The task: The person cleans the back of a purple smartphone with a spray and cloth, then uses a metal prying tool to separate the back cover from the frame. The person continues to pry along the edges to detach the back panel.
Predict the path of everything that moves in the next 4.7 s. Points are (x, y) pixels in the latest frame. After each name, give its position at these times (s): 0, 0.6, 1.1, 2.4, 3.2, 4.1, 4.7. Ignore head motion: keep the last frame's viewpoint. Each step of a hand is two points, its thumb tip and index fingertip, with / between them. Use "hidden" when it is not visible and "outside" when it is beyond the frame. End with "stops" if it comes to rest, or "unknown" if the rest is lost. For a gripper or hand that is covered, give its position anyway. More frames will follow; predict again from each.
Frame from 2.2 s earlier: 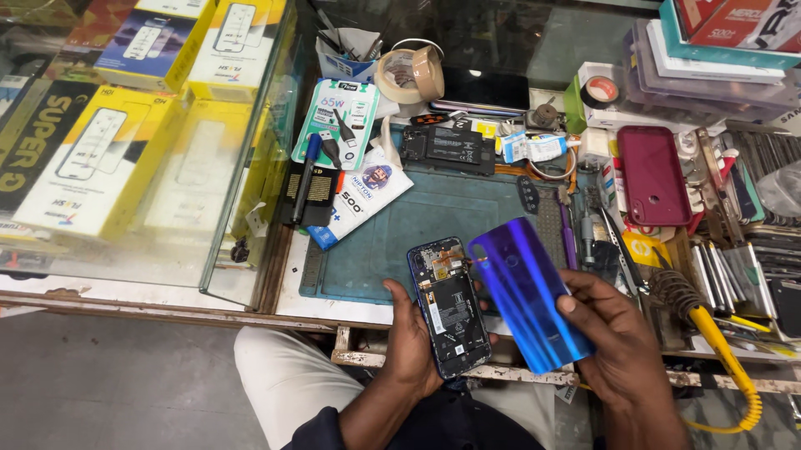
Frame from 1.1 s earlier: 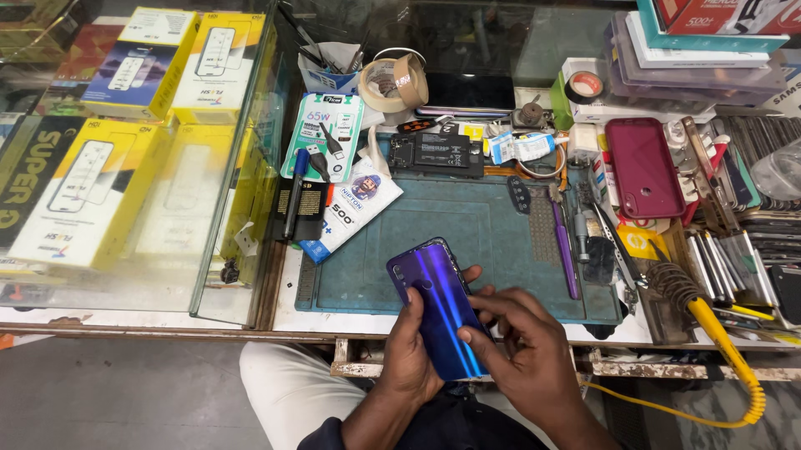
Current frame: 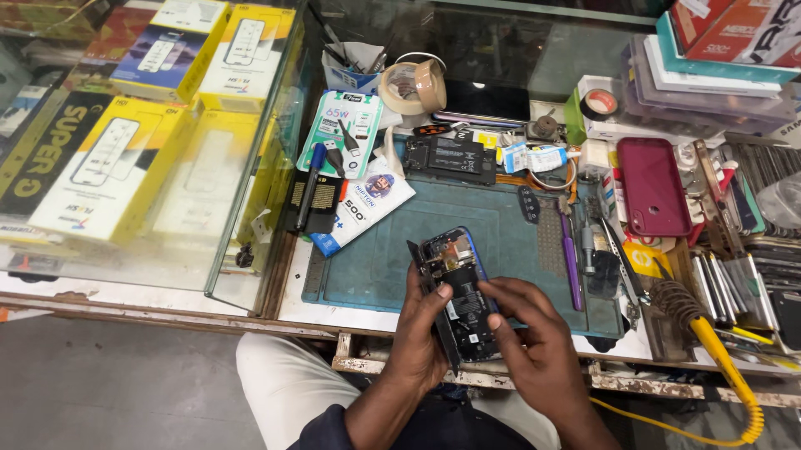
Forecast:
smartphone body with exposed internals: (463, 295) (467, 293) (465, 293) (460, 278) (472, 269) (480, 285) (487, 290)
purple-blue phone back cover: (433, 306) (424, 308) (422, 309) (430, 286) (445, 260) (483, 283) (491, 284)
left hand: (446, 288)/(435, 249) (426, 289)/(444, 257) (421, 290)/(453, 276) (454, 277)/(447, 254) (459, 248)/(415, 230) (485, 281)/(442, 210) (488, 296)/(455, 210)
right hand: (493, 318)/(484, 285) (499, 312)/(492, 288) (497, 310)/(495, 283) (478, 308)/(488, 273) (476, 304)/(486, 259) (497, 324)/(473, 273) (495, 331)/(480, 270)

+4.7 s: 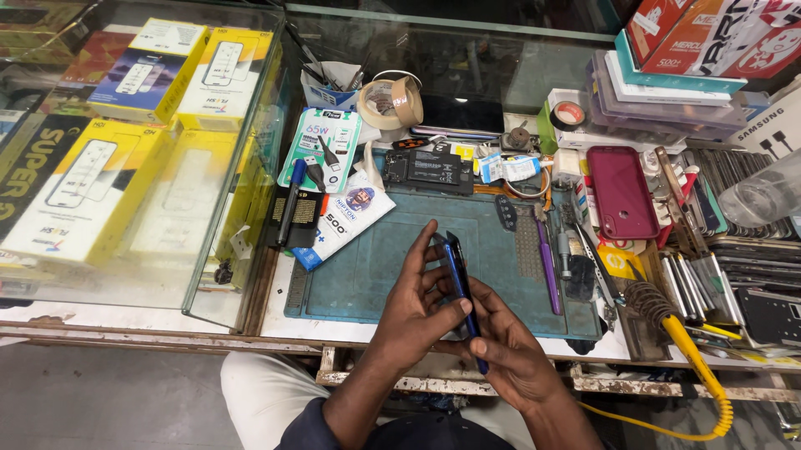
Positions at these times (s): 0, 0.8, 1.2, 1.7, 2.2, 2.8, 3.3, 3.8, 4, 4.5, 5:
smartphone body with exposed internals: (464, 301) (458, 304) (474, 297) (498, 295) (497, 296) (499, 295) (500, 295) (498, 291) (498, 292) (494, 291) (488, 292)
purple-blue phone back cover: (468, 295) (463, 297) (484, 293) hidden hidden hidden hidden hidden hidden (525, 281) (518, 284)
left hand: (465, 307)/(430, 224) (453, 298)/(436, 228) (481, 301)/(436, 224) (515, 314)/(470, 226) (514, 323)/(458, 237) (512, 326)/(461, 240) (514, 322)/(464, 240) (513, 311)/(468, 236) (509, 313)/(467, 235) (503, 309)/(468, 241) (495, 306)/(467, 250)
right hand: (473, 340)/(459, 282) (462, 341)/(461, 277) (488, 346)/(467, 294) (515, 359)/(504, 301) (519, 354)/(507, 314) (521, 358)/(495, 294) (521, 361)/(502, 321) (515, 355)/(489, 292) (512, 354)/(488, 293) (508, 356)/(488, 297) (501, 356)/(488, 299)

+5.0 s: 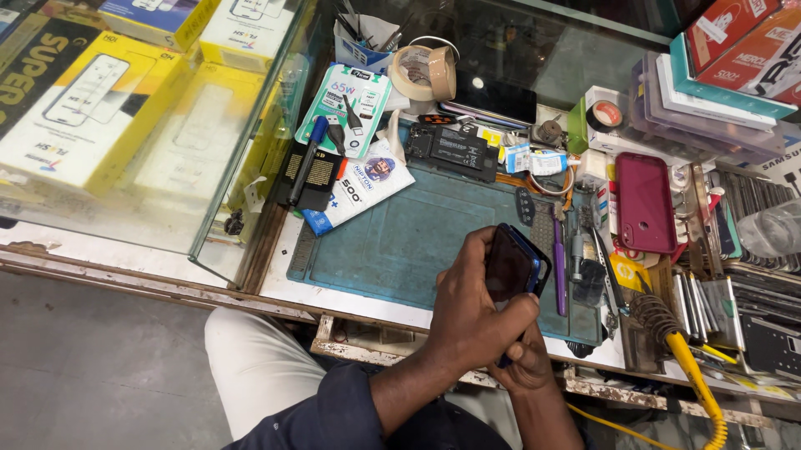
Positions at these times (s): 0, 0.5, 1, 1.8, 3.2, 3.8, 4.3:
smartphone body with exposed internals: (512, 283) (511, 283) (495, 291) (442, 283) (459, 272) (456, 263) (462, 252)
purple-blue phone back cover: (544, 279) (544, 280) (501, 288) (463, 277) (487, 260) (492, 251) (475, 247)
left hand: (527, 298)/(503, 236) (524, 308)/(501, 229) (507, 309)/(478, 230) (379, 259)/(461, 236) (416, 241)/(460, 240) (421, 220)/(459, 228) (435, 218)/(460, 220)
right hand: (511, 348)/(502, 289) (509, 345)/(506, 305) (499, 346)/(494, 272) (449, 324)/(484, 261) (486, 288)/(492, 250) (478, 277)/(505, 237) (458, 279)/(500, 234)

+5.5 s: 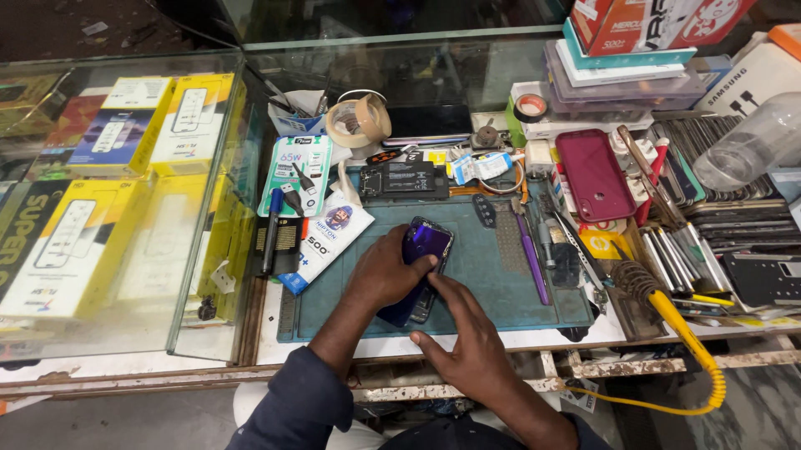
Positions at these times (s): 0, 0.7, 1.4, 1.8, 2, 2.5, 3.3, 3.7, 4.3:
smartphone body with exposed internals: (423, 283) (432, 267) (420, 267) (424, 266) (423, 274) (436, 279) (434, 270) stops
purple-blue phone back cover: (412, 273) (427, 266) (415, 268) (417, 268) (416, 273) (426, 278) (421, 281) stops
left hand: (430, 262)/(404, 228) (435, 295)/(417, 226) (407, 301)/(429, 236) (407, 300)/(429, 236) (403, 305)/(439, 247) (406, 300)/(458, 262) (419, 283)/(448, 271) (420, 286)/(451, 274) (420, 288)/(454, 275)
right hand: (414, 334)/(436, 275) (450, 334)/(448, 326) (470, 305)/(472, 296) (466, 295)/(469, 245) (455, 306)/(454, 225) (451, 321)/(482, 256) (441, 326)/(479, 277) (438, 326)/(480, 269) (444, 325)/(478, 270)

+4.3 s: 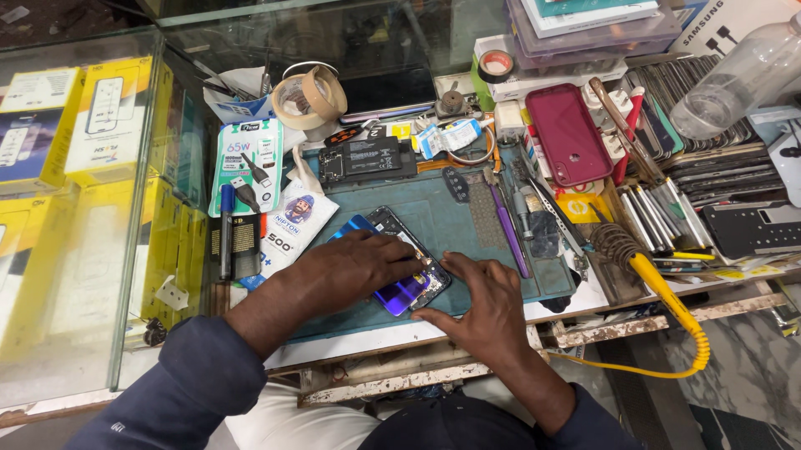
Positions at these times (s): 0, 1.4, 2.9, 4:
metal tweezers: (558, 217) (540, 206) (537, 267) (502, 336)
left hand: (387, 282)/(423, 264) (396, 331)/(411, 250) (375, 295)/(355, 248) (388, 291)/(375, 246)
right hand: (417, 317)/(449, 255) (535, 227)/(535, 221) (555, 230)/(551, 215) (472, 308)/(475, 291)

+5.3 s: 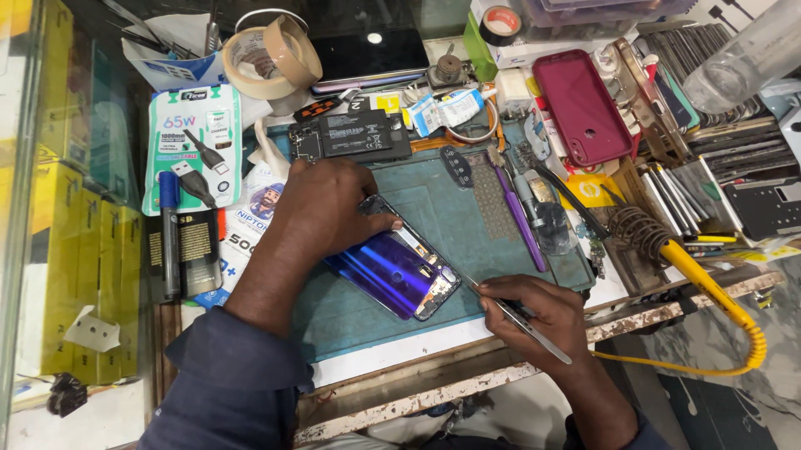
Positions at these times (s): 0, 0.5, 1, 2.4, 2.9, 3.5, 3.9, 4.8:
metal tweezers: (519, 321) (511, 322) (510, 324) (506, 330) (523, 295) (501, 222) (519, 248) (491, 283)
right hand: (485, 305)/(485, 288) (478, 304)/(477, 291) (476, 302)/(475, 288) (476, 302)/(470, 287) (478, 285)/(481, 276) (471, 240)/(474, 251) (478, 264)/(473, 260) (507, 290)/(508, 275)

